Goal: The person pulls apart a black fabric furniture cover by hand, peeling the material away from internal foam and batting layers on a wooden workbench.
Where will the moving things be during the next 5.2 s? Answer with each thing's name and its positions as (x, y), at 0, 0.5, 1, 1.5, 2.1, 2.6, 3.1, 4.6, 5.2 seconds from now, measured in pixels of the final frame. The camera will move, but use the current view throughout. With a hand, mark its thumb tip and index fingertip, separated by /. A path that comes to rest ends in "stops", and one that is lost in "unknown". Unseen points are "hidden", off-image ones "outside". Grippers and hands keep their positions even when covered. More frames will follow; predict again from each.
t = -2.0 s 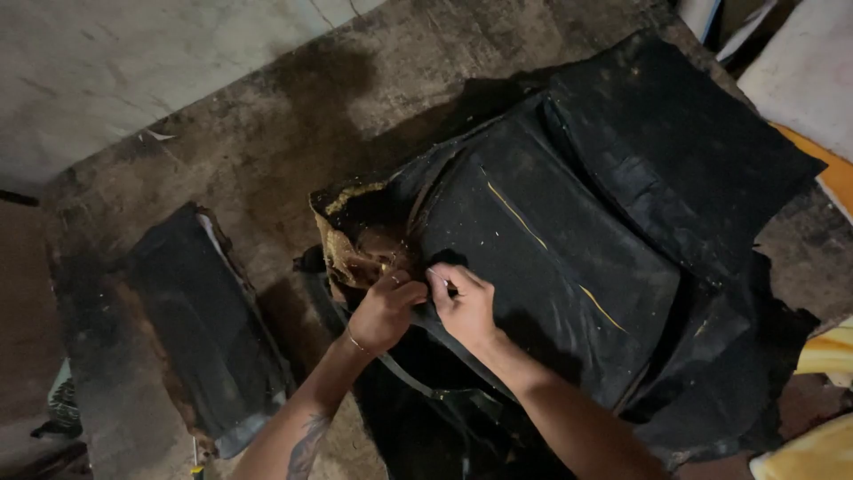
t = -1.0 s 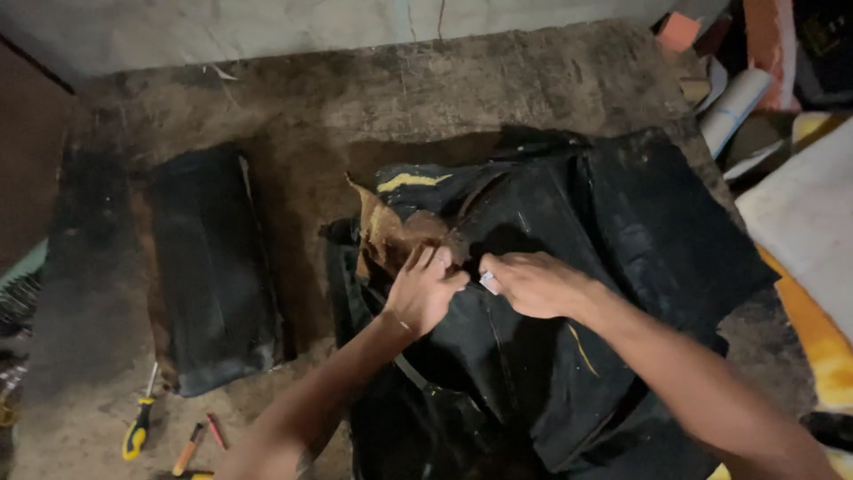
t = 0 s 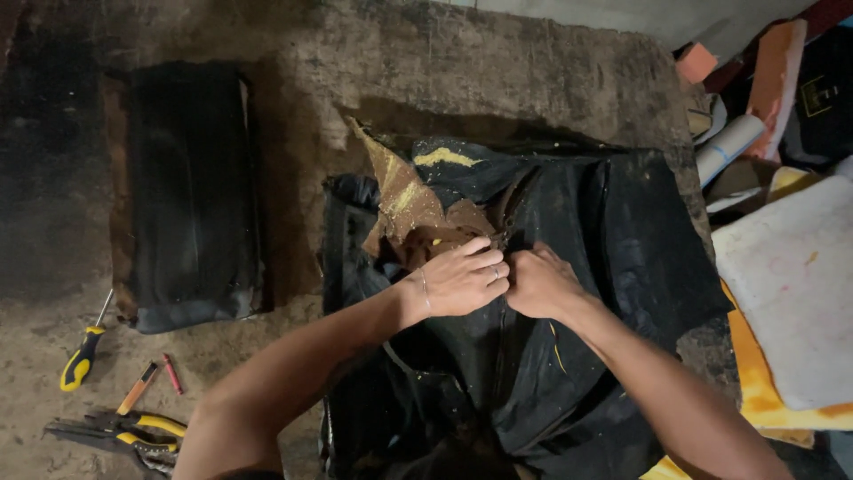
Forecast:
large black fabric seat cover: (522, 307) (531, 296) (541, 300) (544, 301) (541, 297) (536, 306) (537, 305) (546, 332) (540, 324)
small white razor blade: (511, 276) (513, 278) (482, 281) (492, 269) (488, 276) (498, 285) hidden (495, 338) (511, 341)
left hand: (503, 281)/(501, 282) (470, 269)/(468, 261) (489, 280)/(474, 281) (463, 284)/(461, 275) (469, 292)/(471, 274) (467, 306)/(466, 299) (472, 313)/(471, 310) (481, 344)/(467, 347) (488, 368)/(469, 365)
right hand: (501, 284)/(509, 280) (511, 278)/(511, 269) (484, 287)/(494, 256) (492, 273)/(489, 272) (493, 282)/(484, 271) (495, 292)/(501, 291) (490, 304)/(494, 304) (498, 340)/(503, 351) (494, 345)/(498, 344)

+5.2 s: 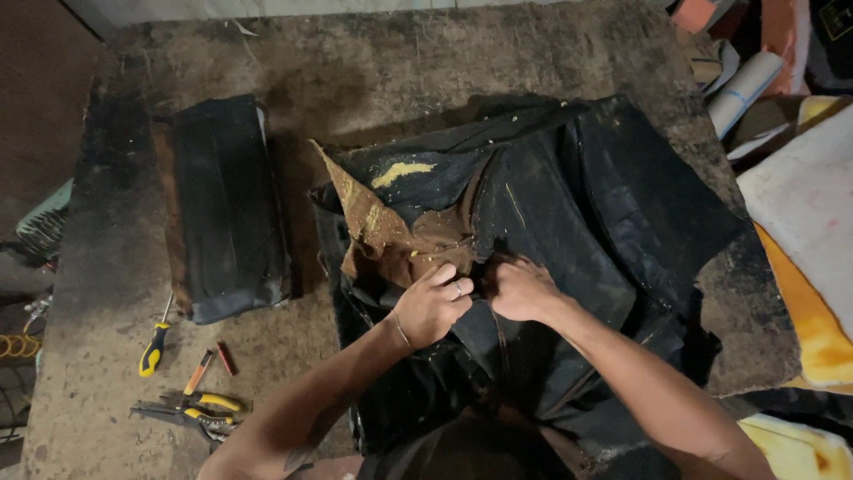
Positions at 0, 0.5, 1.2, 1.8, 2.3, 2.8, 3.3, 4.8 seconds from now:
large black fabric seat cover: (526, 267) (507, 258) (512, 249) (514, 230) (491, 227) (487, 225) (527, 257) (516, 231)
small white razor blade: (500, 286) (515, 290) (457, 286) (500, 250) (459, 184) (598, 218) hidden (474, 243)
left hand: (476, 307)/(460, 308) (451, 293)/(440, 288) (459, 280)/(456, 276) (419, 249)/(412, 238) (300, 311)/(291, 312) (414, 222)/(420, 218) (432, 259)/(433, 258) (449, 235)/(444, 237)
right hand: (486, 292)/(493, 294) (513, 296)/(512, 293) (458, 293)/(462, 286) (496, 253)/(493, 256) (465, 186)/(460, 183) (598, 219)/(611, 223) (740, 290)/(747, 298) (468, 243)/(471, 244)

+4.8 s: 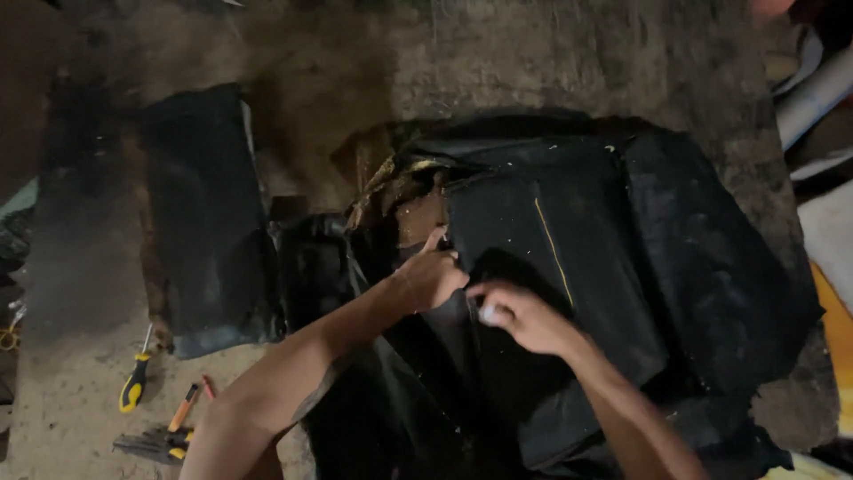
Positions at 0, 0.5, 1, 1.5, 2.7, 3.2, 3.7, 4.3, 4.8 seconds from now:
large black fabric seat cover: (540, 293) (498, 328) (496, 322) (505, 336) (530, 402) (522, 414) (519, 394) (520, 394) (519, 404)
small white razor blade: (489, 313) (464, 282) (460, 302) hidden hidden (486, 406) (486, 411) (485, 415) (477, 426)
left hand: (460, 288)/(453, 289) (437, 333)/(439, 334) (438, 338)/(436, 344) (450, 366)/(444, 375) (485, 461)/(472, 459) (481, 454)/(477, 451) (470, 453)/(464, 452) outside/(456, 477) outside/(452, 474)
right hand: (482, 314)/(486, 314) (459, 285)/(452, 279) (463, 304)/(466, 299) (472, 323)/(475, 317) (497, 388)/(503, 378) (495, 416)/(483, 407) (491, 410)/(481, 394) (490, 416)/(492, 403) (478, 426)/(487, 419)

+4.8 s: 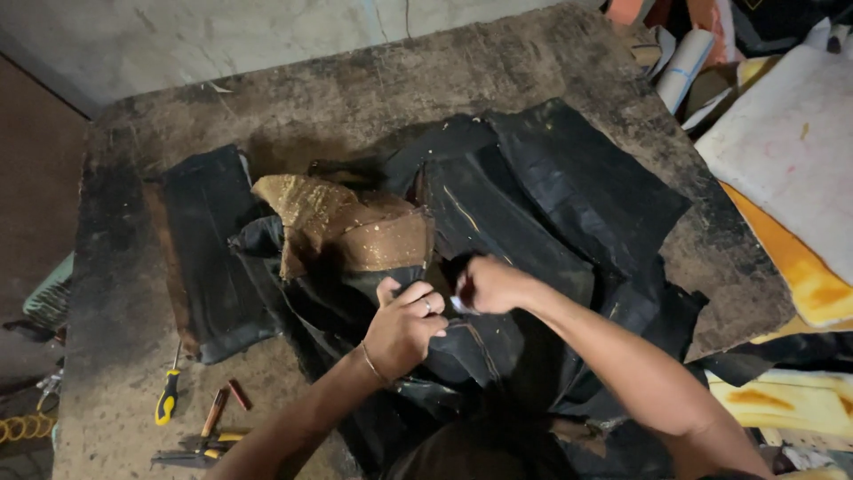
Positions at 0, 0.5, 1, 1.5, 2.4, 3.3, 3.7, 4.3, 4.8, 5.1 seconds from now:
small white razor blade: (458, 304) (424, 279) (453, 297) (457, 303) (455, 319) (452, 286) (455, 298) (459, 315) (467, 318) (462, 326)
left hand: (452, 328)/(440, 324) (444, 318)/(446, 309) (437, 323)/(435, 326) (429, 324)/(428, 332) (423, 328)/(412, 337) (444, 326)/(444, 329) (445, 322)/(450, 331) (436, 339)/(435, 349) (427, 335)/(424, 347) (424, 335)/(420, 348)
right hand: (458, 301)/(466, 300) (428, 285)/(420, 285) (454, 301)/(458, 300) (456, 306)/(454, 303) (453, 320)/(453, 318) (461, 289)/(459, 291) (432, 297)/(421, 297) (466, 318)/(459, 314) (468, 322)/(461, 317) (464, 331)/(458, 326)

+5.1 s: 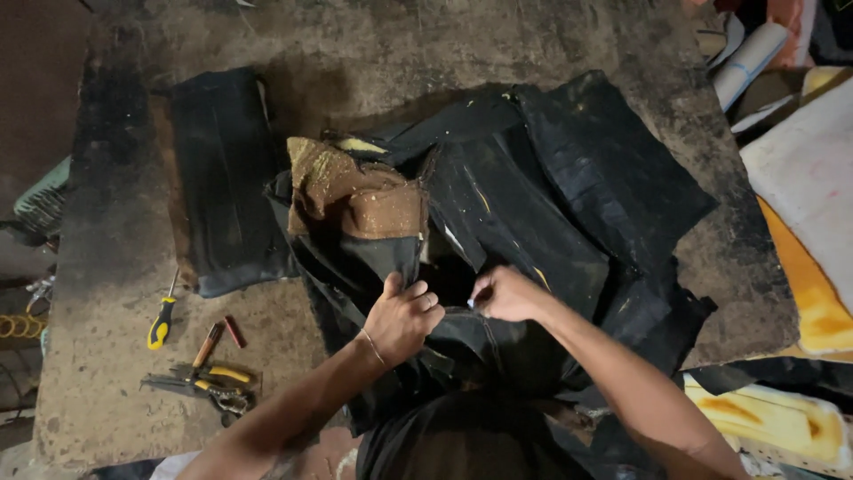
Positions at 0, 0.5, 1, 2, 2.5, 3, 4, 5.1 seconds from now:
large black fabric seat cover: (500, 243) (497, 245) (497, 246) (512, 235) (512, 232) (502, 228) (506, 233) (517, 228)
small white razor blade: (472, 303) (478, 306) (477, 321) (480, 270) (432, 247) (446, 265) (475, 303) (495, 255)
left hand: (435, 309)/(429, 321) (422, 313)/(417, 325) (432, 317)/(422, 318) (442, 301)/(451, 280) (457, 299)/(453, 291) (458, 298)/(450, 297) (446, 310)/(435, 307) (428, 290)/(428, 281)
right hand: (474, 309)/(467, 302) (484, 312)/(478, 304) (482, 322)/(482, 321) (479, 268)/(480, 267) (438, 252)/(433, 247) (483, 280)/(477, 274) (475, 307)/(474, 305) (496, 256)/(495, 253)

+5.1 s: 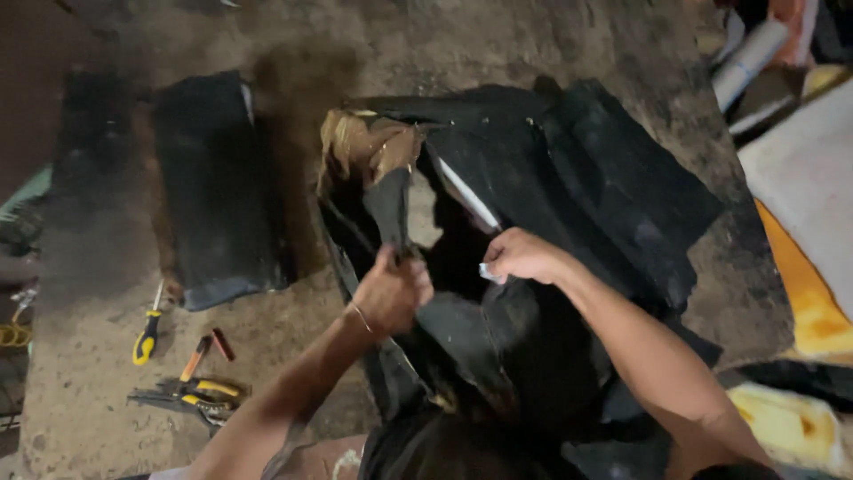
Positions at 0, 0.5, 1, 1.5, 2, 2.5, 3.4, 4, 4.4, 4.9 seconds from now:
large black fabric seat cover: (509, 243) (509, 238) (506, 237) (503, 242) (511, 246) (514, 249) (494, 242) (494, 241) (481, 244) (478, 250)
small white razor blade: (486, 271) (486, 286) (485, 301) (485, 315) (485, 326) (485, 339) hidden hidden hidden hidden
left hand: (417, 305)/(417, 296) (476, 305)/(472, 294) (468, 315)/(454, 309) (461, 330)/(444, 327) (448, 336)/(429, 332) (443, 337)/(425, 329) (319, 334)/(298, 350) (469, 318)/(465, 314) (467, 328)/(463, 329) (464, 334)/(461, 338)
right hand: (487, 272)/(486, 268) (455, 259)/(453, 259) (490, 279)/(488, 274) (486, 319)/(486, 315) (483, 328)/(487, 328) (485, 341)/(487, 341) (505, 290)/(503, 293) (482, 281)/(480, 280) (474, 317)/(482, 300) (450, 289)/(456, 286)

